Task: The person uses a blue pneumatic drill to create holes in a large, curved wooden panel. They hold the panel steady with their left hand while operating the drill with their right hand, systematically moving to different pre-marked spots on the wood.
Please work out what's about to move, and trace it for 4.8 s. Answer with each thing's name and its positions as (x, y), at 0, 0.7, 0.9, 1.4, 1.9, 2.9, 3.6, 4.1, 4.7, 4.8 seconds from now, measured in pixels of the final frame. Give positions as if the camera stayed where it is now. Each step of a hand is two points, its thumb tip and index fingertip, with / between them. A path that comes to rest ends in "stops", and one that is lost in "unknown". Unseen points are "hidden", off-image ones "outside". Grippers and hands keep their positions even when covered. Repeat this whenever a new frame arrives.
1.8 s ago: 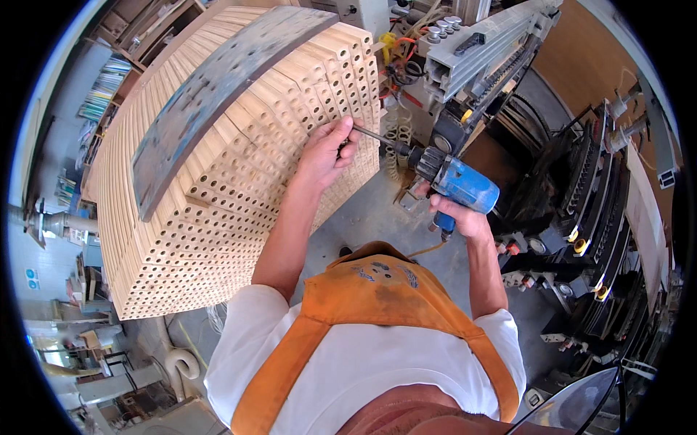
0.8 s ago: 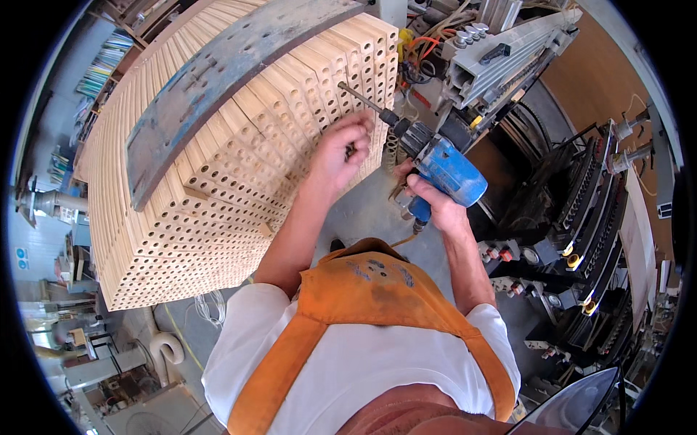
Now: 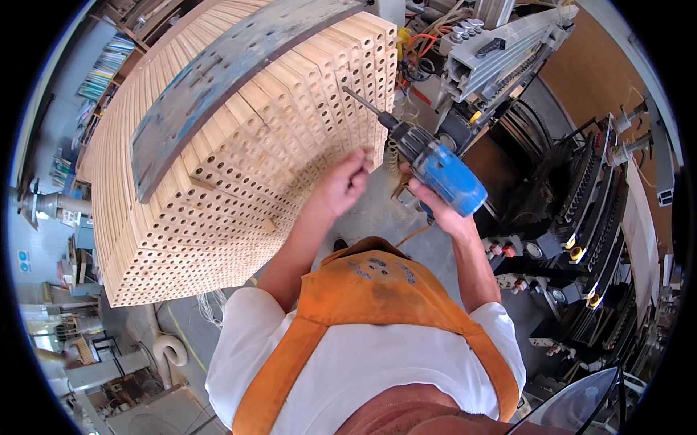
blue pneumatic drill: (441, 172) (458, 184) (430, 166) (422, 165) (441, 186) (427, 167) (407, 176) (410, 182) (436, 187) (431, 193)
left hand: (358, 153)/(370, 157) (346, 106)/(362, 106) (334, 99)/(350, 95) (376, 160)/(388, 158) (322, 121)/(337, 118) (322, 107)/(337, 97) (363, 173)/(369, 174) (325, 129)/(336, 129) (320, 98)/(338, 99) (322, 96)/(340, 95)
right hand: (414, 182)/(415, 163) (426, 198)/(423, 183) (402, 180)/(399, 164) (393, 179)/(395, 163) (410, 200)/(413, 177) (396, 183)/(393, 166) (381, 191)/(383, 174) (387, 197)/(392, 172) (407, 201)/(405, 184) (403, 201)/(401, 183)

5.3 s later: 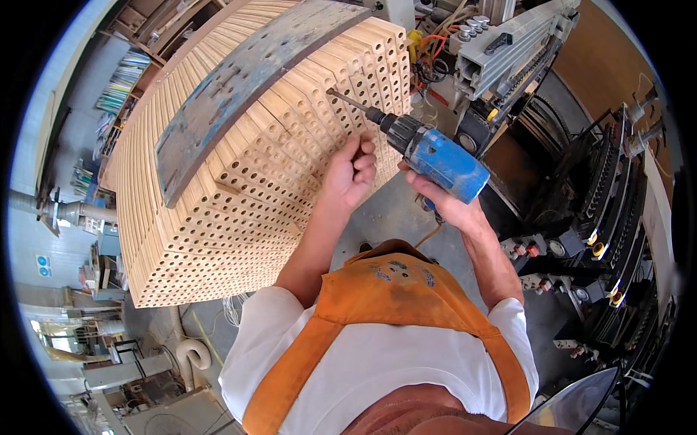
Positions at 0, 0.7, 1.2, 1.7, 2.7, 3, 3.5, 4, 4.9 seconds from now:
blue pneumatic drill: (440, 160) (449, 181) (486, 182) (450, 155) (449, 157) (487, 172) (465, 154) (453, 145) (487, 165)
left hand: (356, 135)/(367, 135) (359, 145)/(372, 145) (358, 119)/(372, 120) (345, 92)/(361, 83) (364, 115)/(376, 115) (353, 107)/(369, 109) (357, 82)/(375, 78) (399, 133)/(408, 135) (358, 98)/(374, 99)
right hand: (411, 177)/(409, 161) (420, 194)/(422, 172) (459, 202)/(455, 178) (421, 172)/(416, 160) (423, 176)/(421, 153) (457, 191)/(451, 171) (435, 168)/(432, 157) (424, 161)/(424, 144) (460, 183)/(454, 162)

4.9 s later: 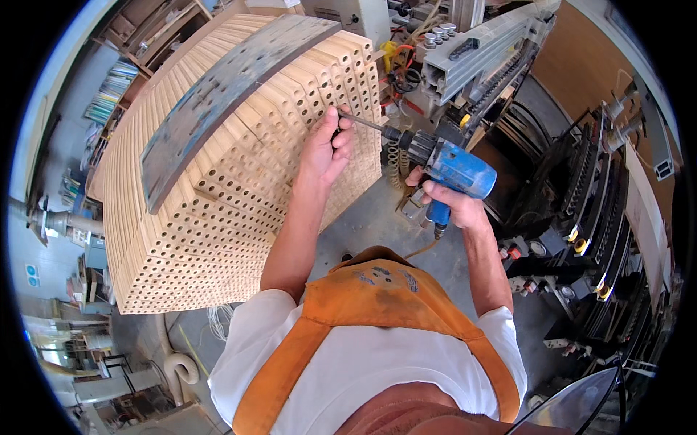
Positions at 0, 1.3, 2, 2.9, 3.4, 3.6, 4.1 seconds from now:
blue pneumatic drill: (453, 166) (430, 139) (416, 147) (400, 164) (446, 178) (448, 173) (427, 169)
left hand: (328, 109)/(343, 109) (377, 162)/(388, 167) (361, 170)/(373, 170) (372, 187)/(379, 192) (311, 129)/(330, 128) (312, 124)/(331, 122) (306, 104)/(323, 92)
right hand: (426, 185)/(421, 165) (403, 153)/(401, 141) (386, 168)/(383, 155) (373, 184)/(376, 169) (417, 198)/(413, 177) (422, 195)/(414, 173) (394, 184)/(390, 168)

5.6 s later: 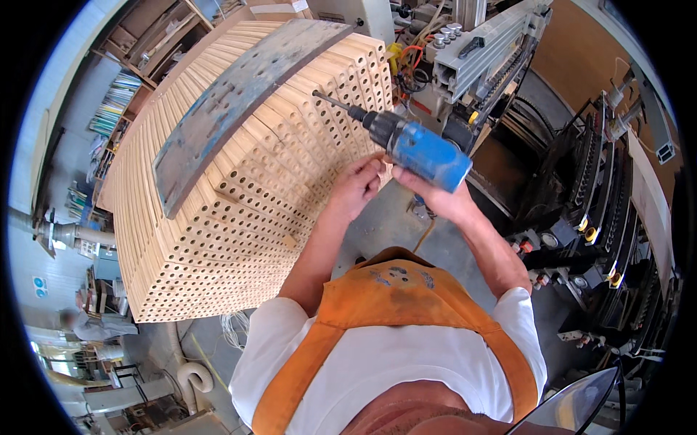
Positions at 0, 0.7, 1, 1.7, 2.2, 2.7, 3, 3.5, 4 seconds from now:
blue pneumatic drill: (424, 152) (469, 172) (439, 140) (432, 143) (448, 165) (471, 166) (451, 140) (439, 133) (447, 144)
left hand: (374, 161)/(385, 163) (349, 101)/(367, 108) (337, 99)/(354, 99) (404, 200)/(413, 205) (338, 113)/(350, 110) (355, 101)/(369, 105) (344, 83)/(361, 77) (398, 156)/(411, 155) (351, 83)/(366, 89)
right hand: (396, 173)/(395, 152) (441, 186)/(437, 169) (410, 156)/(405, 141) (407, 162)/(403, 147) (418, 178)/(419, 156) (445, 184)/(440, 165) (422, 155)/(418, 142) (414, 149)/(411, 139) (419, 158)/(419, 140)

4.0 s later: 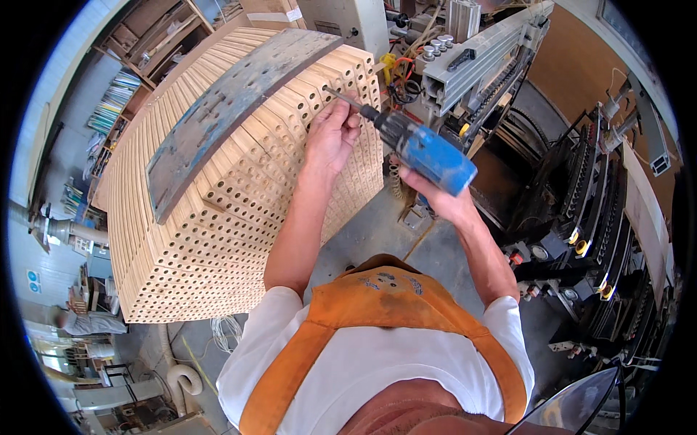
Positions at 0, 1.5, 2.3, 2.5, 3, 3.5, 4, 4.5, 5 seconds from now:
blue pneumatic drill: (431, 157) (435, 138) (451, 219) (446, 225) (413, 252) (401, 249) (385, 224) (385, 221) (409, 258)
left hand: (338, 94)/(353, 100) (391, 166)/(401, 178) (345, 178)/(357, 181) (345, 188)/(359, 193) (333, 185)/(347, 191) (327, 183)/(342, 183) (328, 188)/(337, 191) (373, 305)/(376, 303) (390, 310)/(392, 309)
right hand: (402, 171)/(403, 153) (408, 154)/(407, 141) (432, 236)/(425, 221) (429, 243)/(422, 229) (388, 259)/(389, 245) (379, 255)/(380, 241) (364, 234)/(364, 224) (362, 232)/(363, 221) (391, 266)/(394, 257)

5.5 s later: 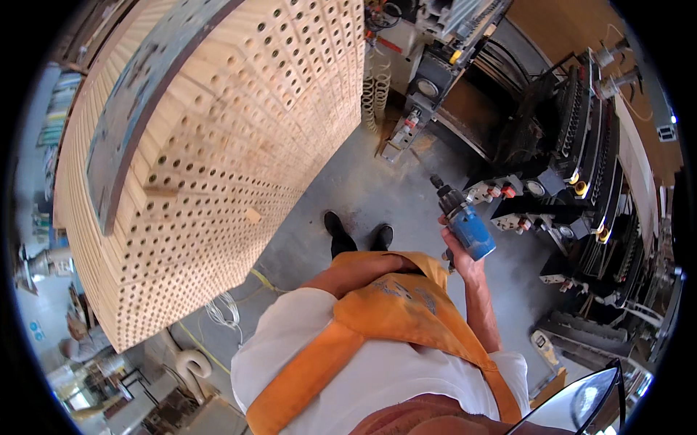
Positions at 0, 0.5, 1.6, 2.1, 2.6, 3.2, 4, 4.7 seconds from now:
blue pneumatic drill: (466, 225) (436, 207) (441, 207) (423, 198) (411, 205) (398, 193) (377, 178) (406, 205)
handful of brass threaded inserts: hidden hidden (358, 268) (304, 183) (297, 169) (300, 151) (309, 190) (296, 182)
left hand: (443, 269)/(443, 266) (388, 258)/(386, 253) (366, 246)/(375, 259) (307, 160)/(319, 159) (295, 140)/(310, 146) (292, 125)/(306, 121) (310, 170)/(321, 170) (297, 160)/(309, 155)
right hand: (444, 231)/(447, 217) (417, 218)/(418, 207) (424, 220)/(424, 214) (400, 216)/(399, 200) (384, 224)/(379, 204) (367, 206)/(364, 190) (350, 193)/(347, 177) (377, 219)/(374, 202)

